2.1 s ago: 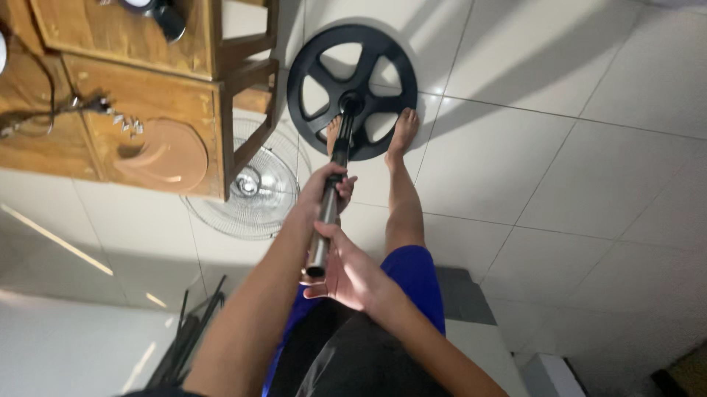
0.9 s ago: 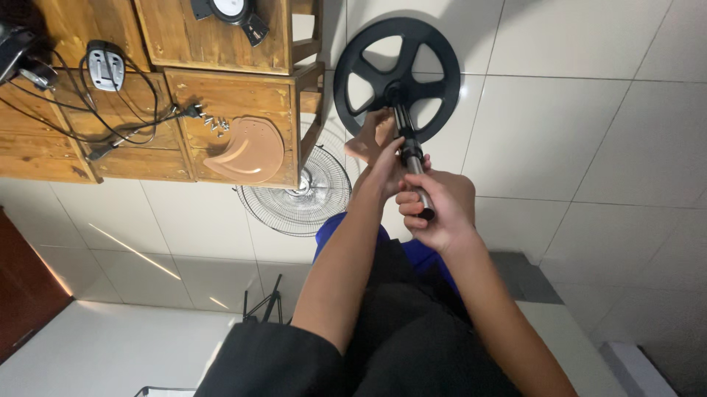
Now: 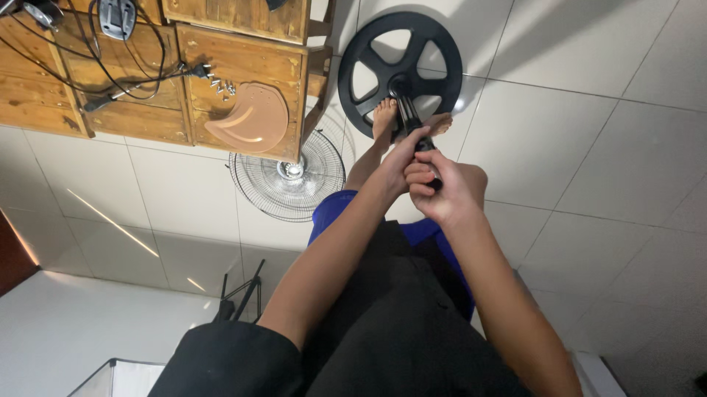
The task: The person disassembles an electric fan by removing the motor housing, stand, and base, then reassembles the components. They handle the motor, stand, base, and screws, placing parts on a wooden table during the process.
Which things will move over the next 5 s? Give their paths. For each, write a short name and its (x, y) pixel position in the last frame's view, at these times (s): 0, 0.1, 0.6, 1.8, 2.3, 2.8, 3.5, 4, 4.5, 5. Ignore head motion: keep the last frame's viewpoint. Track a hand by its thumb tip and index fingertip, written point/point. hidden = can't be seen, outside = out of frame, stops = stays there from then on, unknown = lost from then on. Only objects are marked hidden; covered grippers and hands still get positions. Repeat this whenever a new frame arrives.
black plastic locking collar: (424, 147) (427, 154) (424, 193) (385, 196) (386, 201) (388, 201) (401, 185) (400, 181) (398, 196) (397, 213)
chrome inner tube of fan stand: (432, 172) (435, 181) (425, 229) (381, 232) (385, 237) (385, 230) (399, 207) (403, 203) (405, 205) (410, 178)
left hand: (428, 129)/(427, 155) (431, 130)/(423, 158) (425, 172)/(438, 201) (386, 178)/(398, 188) (383, 180)/(392, 190) (384, 183)/(397, 197) (397, 163)/(413, 179) (393, 155)/(415, 172) (386, 132)/(412, 151) (400, 180)/(417, 192)
right hand: (421, 156)/(426, 164) (422, 159)/(427, 167) (417, 211)/(425, 220) (387, 152)/(379, 179) (375, 154)/(372, 170) (363, 161)/(378, 163) (381, 141)/(389, 149) (437, 171)/(422, 151) (389, 248)/(390, 197) (437, 235)/(414, 182)

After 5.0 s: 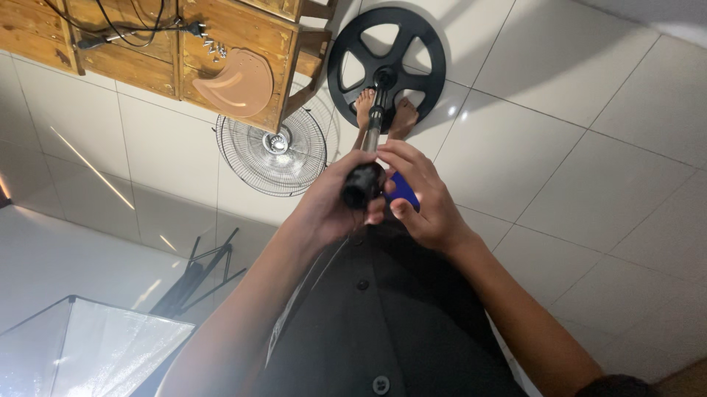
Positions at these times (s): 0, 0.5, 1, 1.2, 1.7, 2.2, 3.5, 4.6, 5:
black plastic locking collar: (361, 185) (296, 212) (316, 201) (325, 211) (344, 211) (332, 194) (375, 204) (305, 100) (253, 65)
chrome inner tube of fan stand: (371, 141) (356, 144) (358, 119) (355, 118) (384, 133) (377, 132) (409, 44) stops
left hand: (368, 152)/(383, 168) (291, 180)/(314, 183) (301, 175)/(315, 178) (309, 184)/(320, 190) (316, 183)/(327, 190) (303, 172)/(315, 181) (328, 227)/(365, 239) (183, 139)/(209, 133) (109, 85)/(135, 83)
right hand: (391, 204)/(380, 155) (316, 177)/(321, 179) (332, 144)/(349, 161) (342, 136)/(344, 145) (365, 138)/(384, 120) (356, 137)/(371, 154) (355, 247)/(345, 209) (234, 120)/(229, 87) (163, 79)/(156, 48)

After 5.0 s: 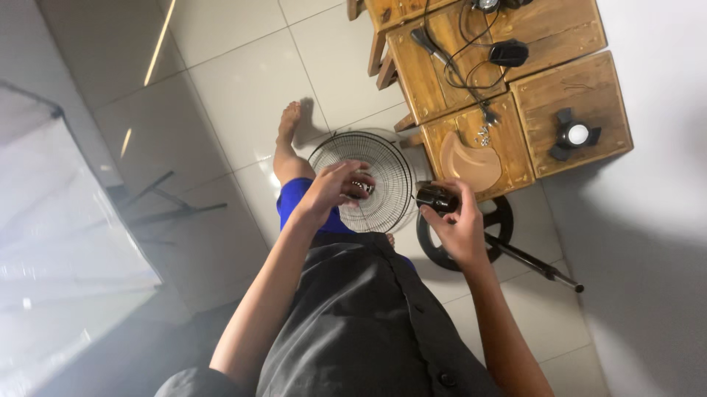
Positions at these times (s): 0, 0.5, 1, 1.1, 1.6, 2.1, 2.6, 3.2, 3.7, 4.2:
black plastic locking collar: (437, 197) (384, 92) (365, 24) (366, 13) (445, 42) (445, 42) (445, 42) (445, 42) (445, 42) (429, 24)
left hand: (357, 163)/(369, 170) (237, 35)/(253, 51) outside outside outside outside outside (446, 16)/(442, 28) (425, 19)/(421, 24) (425, 24)/outside
right hand: (427, 209)/(444, 184) (347, 64)/(362, 37) outside outside outside outside/(300, 18) outside/(339, 9) (411, 81)/(447, 92) (428, 113)/(455, 122) (455, 114)/(477, 118)

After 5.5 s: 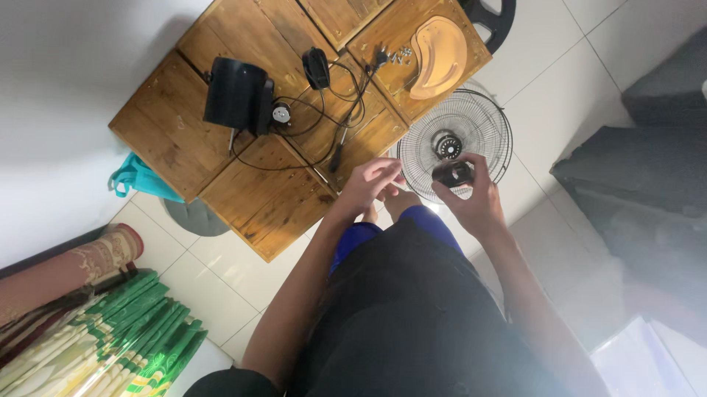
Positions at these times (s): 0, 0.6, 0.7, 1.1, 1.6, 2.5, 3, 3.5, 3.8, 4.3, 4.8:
black plastic locking collar: (453, 174) (499, 182) (503, 186) (529, 185) (549, 174) (493, 149) (492, 136) (519, 114) (642, 35) outside outside
left hand: (395, 165)/(402, 165) (419, 177)/(418, 187) (426, 181)/(423, 192) (436, 212)/(425, 210) (474, 209)/(467, 206) (390, 192)/(392, 191) (387, 177)/(390, 177) (384, 172)/(386, 172) (428, 148)/(425, 146) (665, 92)/(648, 99) (681, 42)/(663, 48)
right hand: (433, 184)/(455, 158) (495, 199)/(511, 171) (501, 202)/(514, 175) (525, 198)/(539, 177) (543, 181)/(561, 162) (492, 168)/(499, 137) (485, 152)/(494, 122) (516, 127)/(524, 97) (654, 44)/(661, 7) outside outside

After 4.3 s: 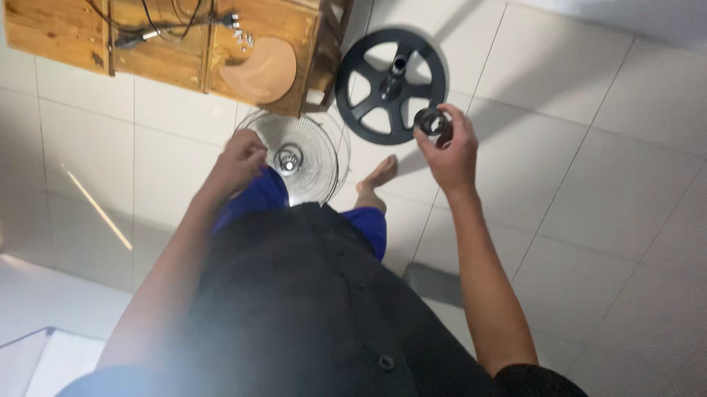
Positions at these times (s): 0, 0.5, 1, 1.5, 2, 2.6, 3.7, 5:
black plastic locking collar: (432, 122) (421, 98) (433, 125) (440, 126) (427, 135) (418, 144) (424, 152) (435, 157)
chrome inner tube of fan stand: (399, 66) (399, 66) (399, 66) (399, 66) (399, 66) (408, 103) (414, 110) (383, 90)
left hand: (264, 154)/(266, 155) (339, 166)/(340, 163) (373, 131)/(375, 131) (369, 143)/(372, 143) (387, 137)/(388, 135) (415, 129)/(404, 111) (416, 120)/(400, 109) (404, 102)/(410, 121)
right hand: (416, 133)/(436, 110) (405, 99)/(414, 72) (406, 113)/(415, 87) (410, 117)/(422, 92) (405, 119)/(415, 91) (420, 102)/(411, 101) (421, 108)/(415, 119) (405, 107)/(399, 116)

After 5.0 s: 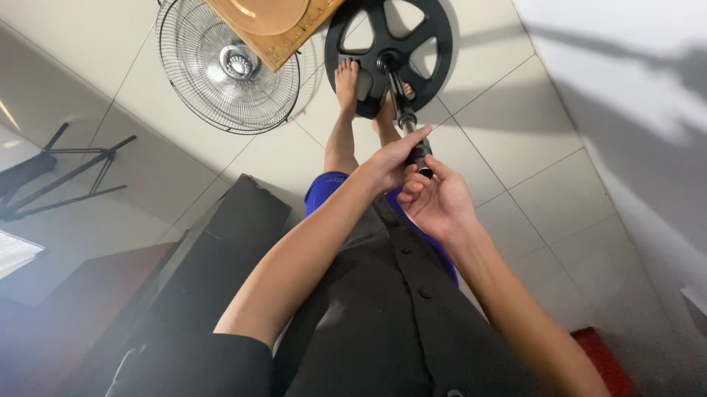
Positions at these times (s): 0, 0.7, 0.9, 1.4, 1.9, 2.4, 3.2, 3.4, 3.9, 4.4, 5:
black plastic locking collar: (419, 151) (406, 125) (410, 124) (408, 112) (406, 116) (555, 53) (555, 53) (555, 53) (555, 53) hidden hidden
chrome inner tube of fan stand: (416, 143) (410, 144) (414, 158) (426, 162) (419, 189) (409, 219) (425, 98) (425, 98) (425, 98) hidden hidden
left hand: (426, 131)/(421, 154) (405, 109)/(419, 125) (407, 110)/(418, 125) (408, 106)/(418, 119) (407, 108)/(415, 121) (373, 146)/(376, 158) (241, 113)/(252, 107) (194, 47)/(210, 44) outside outside outside
right hand: (427, 158)/(416, 170) (430, 162)/(416, 177) (437, 180)/(422, 200) (447, 177)/(428, 183) (395, 197)/(410, 205) (382, 233)/(396, 226) (247, 93)/(261, 89) (199, 6)/(208, 0) outside outside outside

